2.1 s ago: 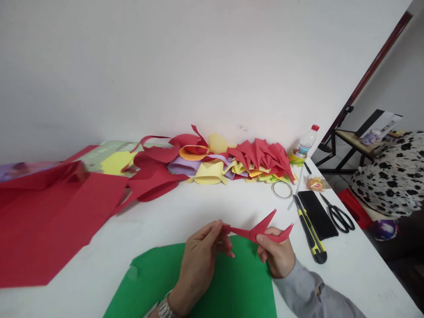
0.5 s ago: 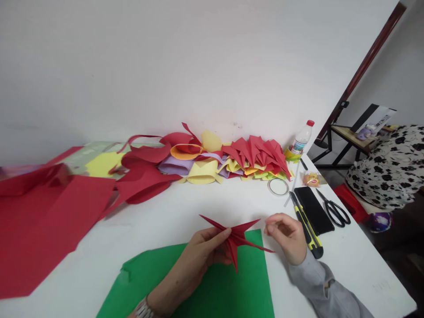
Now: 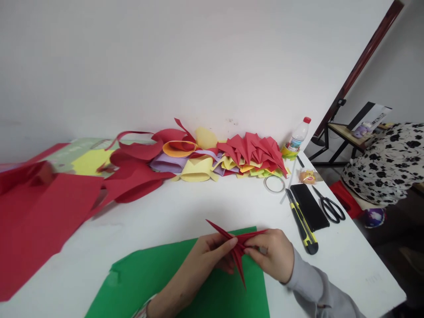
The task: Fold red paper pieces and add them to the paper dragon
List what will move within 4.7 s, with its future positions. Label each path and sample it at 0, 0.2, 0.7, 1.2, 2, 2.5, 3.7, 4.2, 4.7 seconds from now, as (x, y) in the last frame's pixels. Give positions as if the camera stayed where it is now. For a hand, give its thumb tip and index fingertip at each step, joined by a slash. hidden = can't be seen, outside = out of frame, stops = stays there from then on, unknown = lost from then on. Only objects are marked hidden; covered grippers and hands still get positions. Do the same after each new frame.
red origami paper piece: (237, 245) (241, 246) (246, 252) (252, 244) (256, 233) (247, 246) (219, 230) stops
left hand: (242, 239)/(242, 250) (243, 240)/(243, 253) (242, 250)/(249, 252) (235, 243)/(245, 239) (242, 248)/(243, 259) (243, 262)/(247, 239) (224, 231)/(215, 221) (223, 231)/(214, 223) (222, 233)/(214, 228)
right hand: (246, 250)/(240, 253) (246, 248)/(242, 251) (244, 251)/(245, 258) (247, 246)/(247, 242) (257, 232)/(255, 229) (250, 241)/(248, 246) (246, 239)/(251, 221) (252, 235)/(251, 239) (257, 224)/(254, 236)

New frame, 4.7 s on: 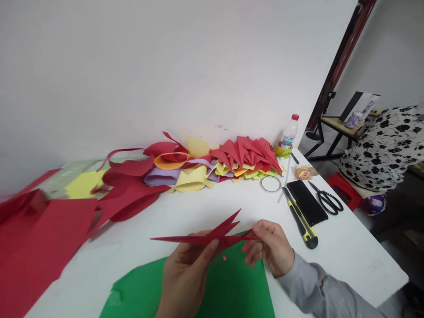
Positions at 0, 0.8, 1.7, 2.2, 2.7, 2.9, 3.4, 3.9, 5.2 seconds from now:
red origami paper piece: (213, 238) (216, 241) (215, 240) (216, 242) (217, 244) (216, 248) (216, 251) (215, 241) (217, 241)
left hand: (217, 239)/(210, 235) (221, 242)/(215, 237) (218, 242)/(212, 238) (220, 243)/(213, 240) (223, 245)/(217, 245) (223, 249)/(219, 251) (224, 250)/(219, 252) (218, 242)/(213, 240) (219, 242)/(213, 239)
right hand: (252, 226)/(252, 238) (236, 254)/(247, 244) (245, 237)/(243, 242) (245, 237)/(248, 248) (250, 230)/(249, 241) (249, 230)/(250, 241) (244, 238)/(249, 239) (246, 244)/(245, 239) (239, 248)/(244, 243)

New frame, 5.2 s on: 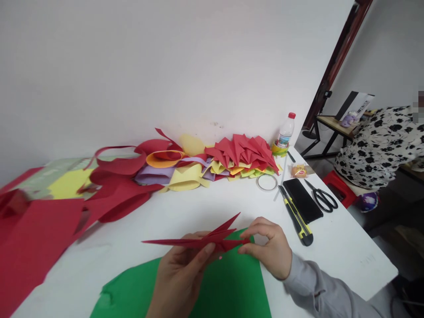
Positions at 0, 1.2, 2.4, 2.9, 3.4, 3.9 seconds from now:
red origami paper piece: (211, 241) (207, 239) (210, 238) (212, 239) (230, 248) (238, 255)
left hand: (214, 242)/(208, 239) (212, 242)/(205, 239) (214, 241)/(211, 238) (216, 250)/(214, 236) (228, 253)/(233, 241) (240, 264)/(237, 258)
right hand: (235, 247)/(239, 242) (236, 245)/(234, 240) (241, 241)/(241, 238) (243, 242)/(243, 236) (251, 232)/(245, 231) (247, 251)/(236, 258)

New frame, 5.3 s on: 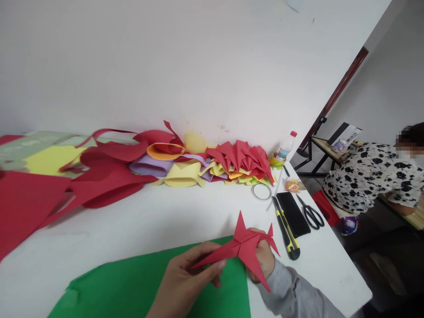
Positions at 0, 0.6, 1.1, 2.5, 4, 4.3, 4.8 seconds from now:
red origami paper piece: (243, 245) (244, 243) (240, 243) (237, 255) (220, 275) (221, 270) (224, 264)
left hand: (229, 260)/(225, 256) (228, 263)/(225, 259) (223, 259)/(221, 247) (206, 238)/(202, 239) (214, 244)/(211, 248) (207, 234)/(209, 247) (207, 247)/(215, 239)

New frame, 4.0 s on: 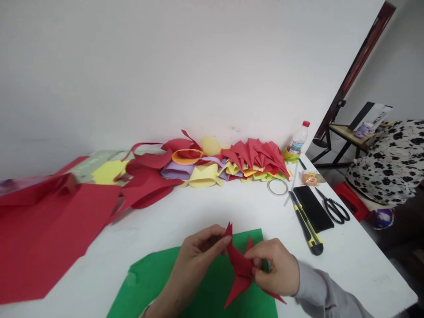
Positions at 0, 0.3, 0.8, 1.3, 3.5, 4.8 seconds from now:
red origami paper piece: (242, 266) (243, 261) (245, 256) (246, 254) hidden (264, 230)
left hand: (234, 238)/(231, 241) (227, 228)/(230, 240) (228, 240)/(234, 233) (228, 235)/(231, 222) (228, 229)/(233, 232) (238, 235)/(237, 240)
right hand: (257, 273)/(241, 273) (257, 268)/(241, 264) (258, 261)/(244, 255) (258, 255)/(244, 251) unknown

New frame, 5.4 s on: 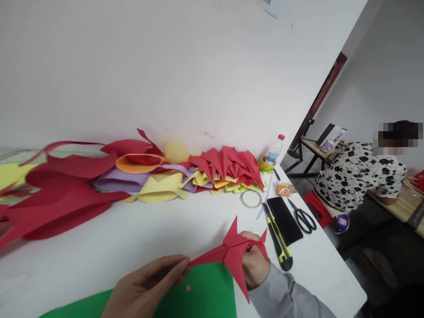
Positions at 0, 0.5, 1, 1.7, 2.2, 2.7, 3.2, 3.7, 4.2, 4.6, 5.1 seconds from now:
red origami paper piece: (234, 249) (233, 249) (231, 251) (231, 250) (230, 250) (238, 246) (242, 251) (242, 250) (240, 250) (235, 254) (227, 261)
right hand: (224, 259)/(236, 253) (222, 262)/(234, 253) (220, 262)/(231, 255) (221, 260)/(231, 254) (221, 260)/(230, 254) (230, 254)/(240, 249) (234, 257)/(245, 252) (236, 255)/(244, 251) (233, 258)/(242, 254) (227, 264)/(236, 257) (219, 273)/(227, 258)

